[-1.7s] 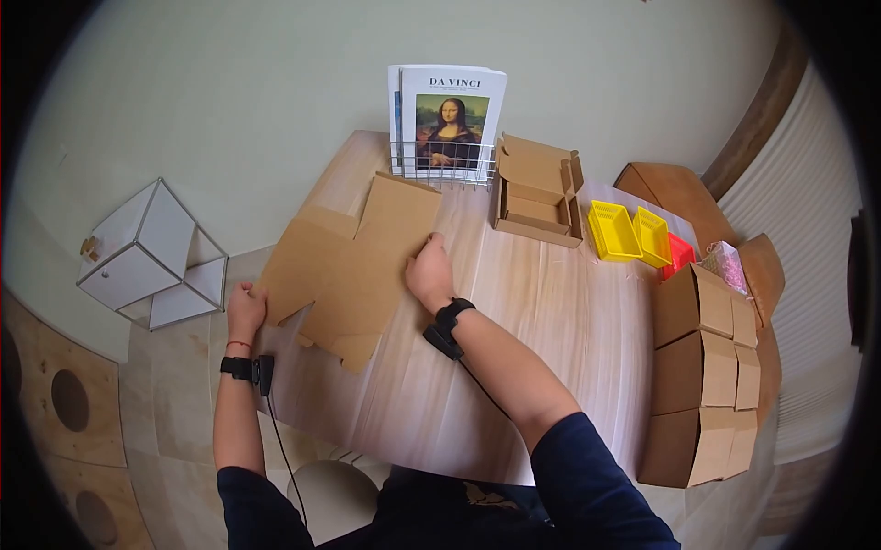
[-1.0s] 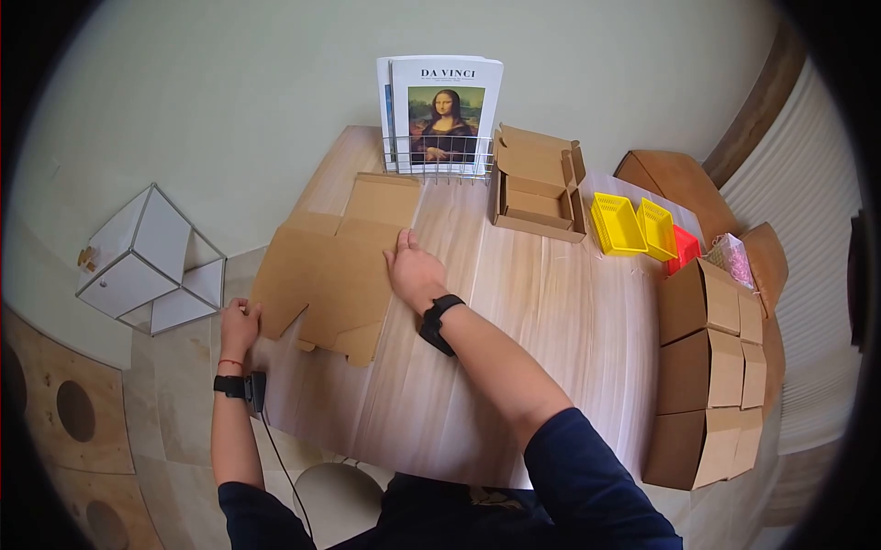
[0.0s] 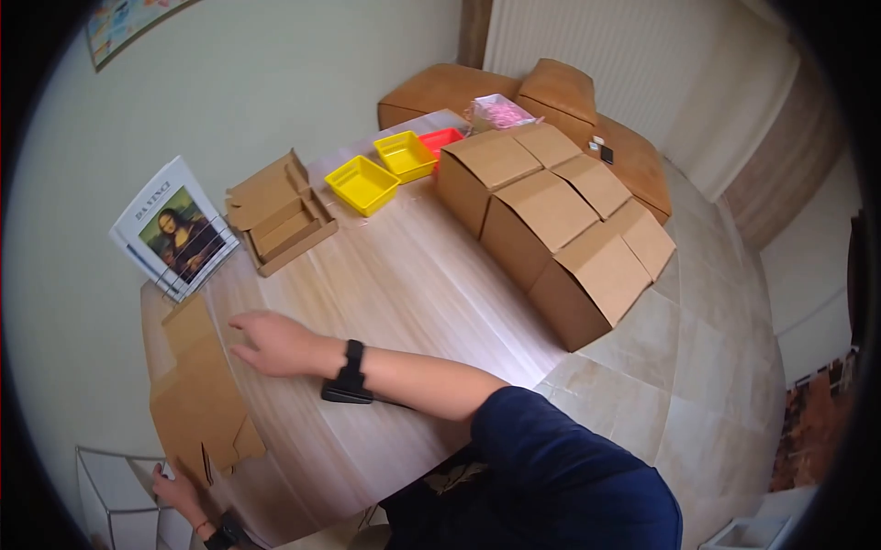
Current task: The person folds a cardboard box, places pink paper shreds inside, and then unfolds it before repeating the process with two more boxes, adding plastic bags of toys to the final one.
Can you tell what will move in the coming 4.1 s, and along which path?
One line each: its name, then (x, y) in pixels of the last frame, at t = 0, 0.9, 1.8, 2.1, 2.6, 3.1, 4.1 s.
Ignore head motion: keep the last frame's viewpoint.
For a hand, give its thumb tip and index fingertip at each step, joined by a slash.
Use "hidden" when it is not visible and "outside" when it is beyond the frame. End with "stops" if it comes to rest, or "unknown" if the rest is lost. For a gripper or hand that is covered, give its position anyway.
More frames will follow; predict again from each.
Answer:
brown cardboard box: (588, 289) (587, 290) (508, 318) (448, 340) (422, 347) (405, 352) (401, 341)
left hand: (170, 462)/(158, 465) (500, 362)/(495, 349) (517, 377)/(478, 315) (439, 393)/(410, 347) (418, 409)/(398, 385) (413, 418)/(370, 370) (408, 401)/(381, 382)
right hand: (238, 349)/(236, 324) (635, 255)/(639, 255) (578, 303)/(577, 302) (518, 331)/(517, 329) (484, 338)/(482, 321) (469, 352)/(458, 334) (465, 371)/(467, 350)

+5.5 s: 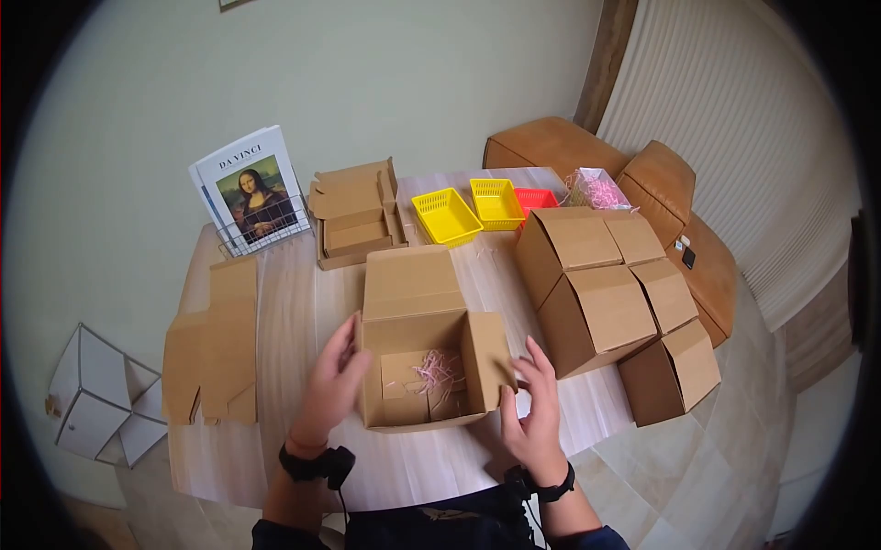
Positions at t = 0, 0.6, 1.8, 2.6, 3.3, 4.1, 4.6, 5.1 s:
brown cardboard box: (420, 360) (422, 371) (398, 394) (398, 366) (387, 383) (348, 298) stops
small bunch of pink paper shreds: (436, 373) (436, 373) (408, 410) (389, 409) (415, 384) (573, 283) (637, 178) (620, 171)
left hand: (364, 353)/(358, 317) (370, 403)/(360, 367) (419, 386)/(418, 378) (394, 387)/(390, 386) (394, 365)/(390, 361) (566, 259)/(569, 250) (639, 180)/(633, 182) (619, 164)/(615, 153)
right hand: (508, 387)/(515, 359) (479, 411)/(487, 381) (453, 436)/(474, 415) (441, 431)/(464, 409) (441, 428)/(462, 408) (535, 310)/(522, 277) (648, 169)/(637, 173) (621, 161)/(623, 167)

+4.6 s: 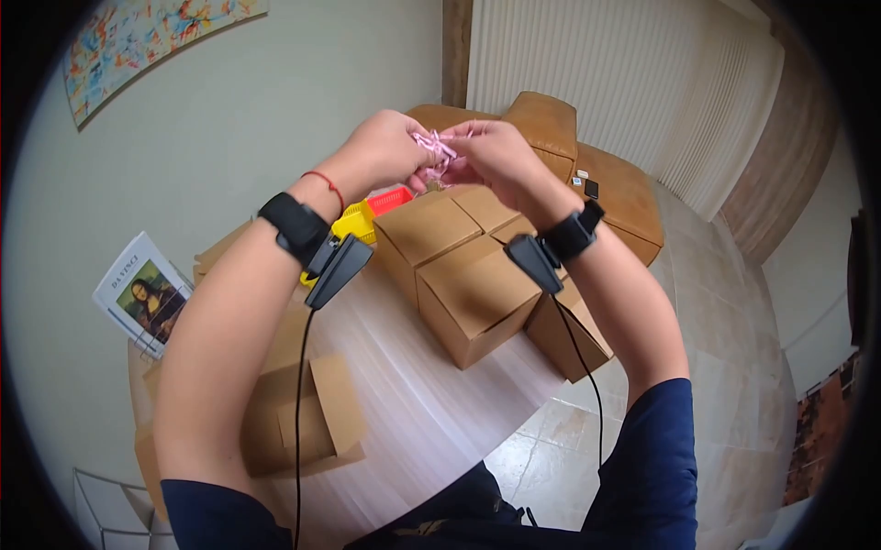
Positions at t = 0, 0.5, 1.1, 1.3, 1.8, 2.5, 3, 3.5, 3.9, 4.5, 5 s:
brown cardboard box: (296, 412) (296, 412) (296, 412) (296, 412) (296, 412) (296, 412) (296, 412) (296, 412) (296, 412) (288, 435) (294, 444)
small bunch of pink paper shreds: (434, 151) (457, 143) (439, 169) (448, 164) hidden hidden hidden hidden hidden hidden hidden
left hand: (435, 152)/(433, 157) (451, 135)/(447, 126) (426, 169)/(427, 176) (433, 166)/(435, 170) (433, 170)/(447, 170) (446, 144)/(450, 141) (386, 162)/(380, 174) (200, 491)/(201, 483) (289, 482)/(279, 466) (310, 494)/(263, 463) (300, 485)/(267, 470)
right hand: (443, 136)/(436, 145) (456, 131)/(460, 137) (449, 179)/(453, 168) (457, 157)/(462, 158) (449, 162)/(456, 163) (456, 120)/(472, 136) (391, 145)/(387, 170) (372, 426)/(363, 434) (374, 454)/(357, 439) (344, 490)/(325, 430) (337, 481)/(342, 435)

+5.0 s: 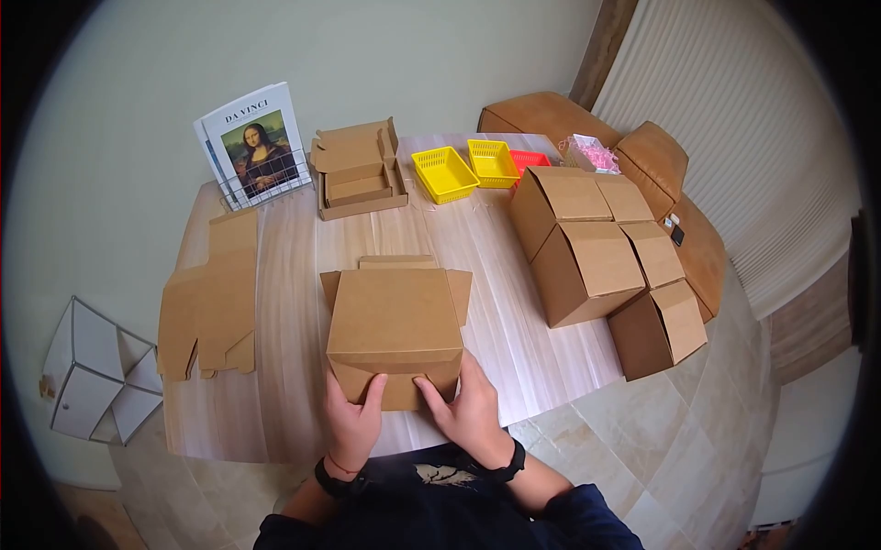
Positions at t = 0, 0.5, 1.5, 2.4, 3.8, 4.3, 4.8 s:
brown cardboard box: (395, 330) (395, 335) (387, 327) (391, 327) (362, 342) (325, 338) (330, 339)
left hand: (380, 375)/(349, 348) (381, 380)/(346, 354) (333, 370)/(346, 347) (394, 389)/(387, 362) (381, 474)/(390, 436) (338, 459)/(341, 420) (319, 474)/(336, 438)
right hand: (423, 382)/(456, 336) (428, 395)/(459, 337) (439, 402)/(443, 359) (453, 397)/(454, 355) (431, 404)/(419, 365) (383, 398)/(378, 350) (355, 406)/(344, 369)

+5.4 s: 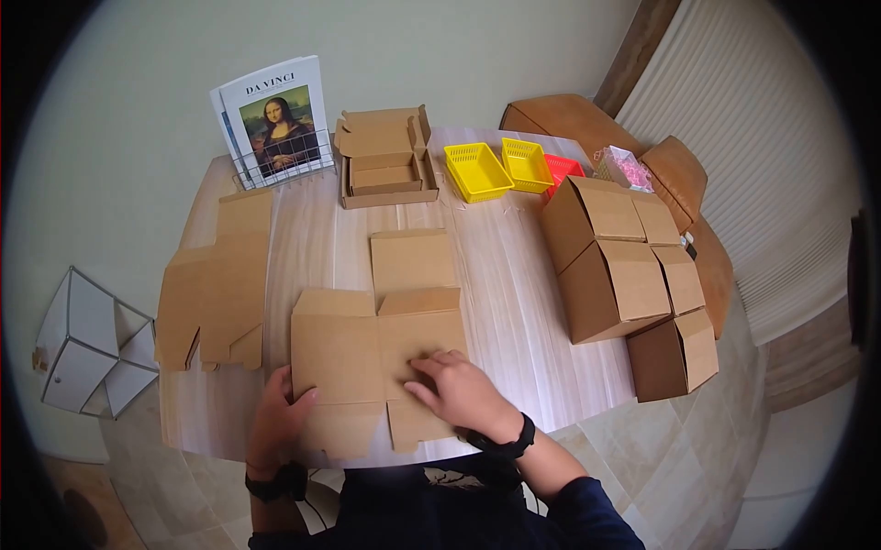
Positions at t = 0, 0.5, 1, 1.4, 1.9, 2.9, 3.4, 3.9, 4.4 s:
brown cardboard box: (379, 357) (383, 350) (268, 303) (221, 289) (217, 289) (225, 286) stops
brown cardboard box: (614, 289) (614, 289) (614, 289) (614, 289) (614, 289) (612, 289) (605, 295) (550, 301) (463, 309)
left hand: (313, 393)/(305, 375) (312, 393)/(307, 378) (200, 342)/(182, 315) (167, 320)/(152, 308) (172, 317)/(159, 310) (406, 308)/(406, 297) (560, 348)/(561, 313) (535, 360)/(521, 301) (442, 409)/(413, 343)
right hand: (412, 386)/(419, 366) (456, 296)/(468, 304) (344, 249)/(360, 244) (254, 277)/(265, 254) (249, 292)/(265, 256) (654, 300)/(665, 301) (650, 312)/(665, 309) (592, 355)/(611, 328) (524, 362)/(538, 324)

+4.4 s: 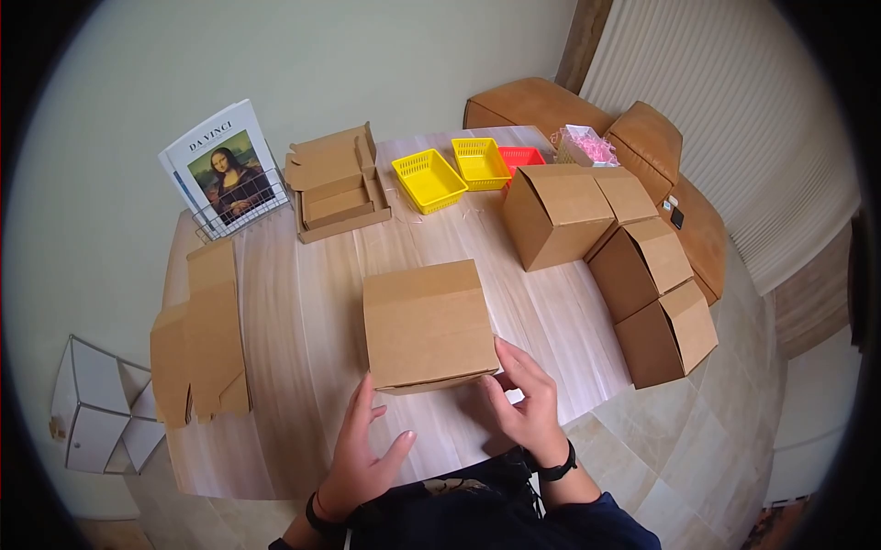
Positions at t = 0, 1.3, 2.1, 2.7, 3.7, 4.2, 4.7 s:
brown cardboard box: (428, 327) (417, 322) (408, 336) (403, 331) (407, 335) (405, 343) (402, 353)
larger bunch of pink paper shreds: hidden hidden (421, 348) (421, 348) (421, 348) (421, 348) (429, 381)
left hand: (407, 436)/(368, 376) (376, 435)/(358, 357) (353, 357)/(352, 308) (383, 344)/(357, 284) (357, 369)/(357, 338) (346, 358)/(334, 325) (402, 379)/(392, 346)
right hand: (487, 378)/(494, 338) (476, 377)/(483, 342) (475, 393)/(462, 377) (477, 406)/(459, 396) (470, 382)/(482, 377) (469, 385)/(482, 387) (452, 413)/(471, 413)

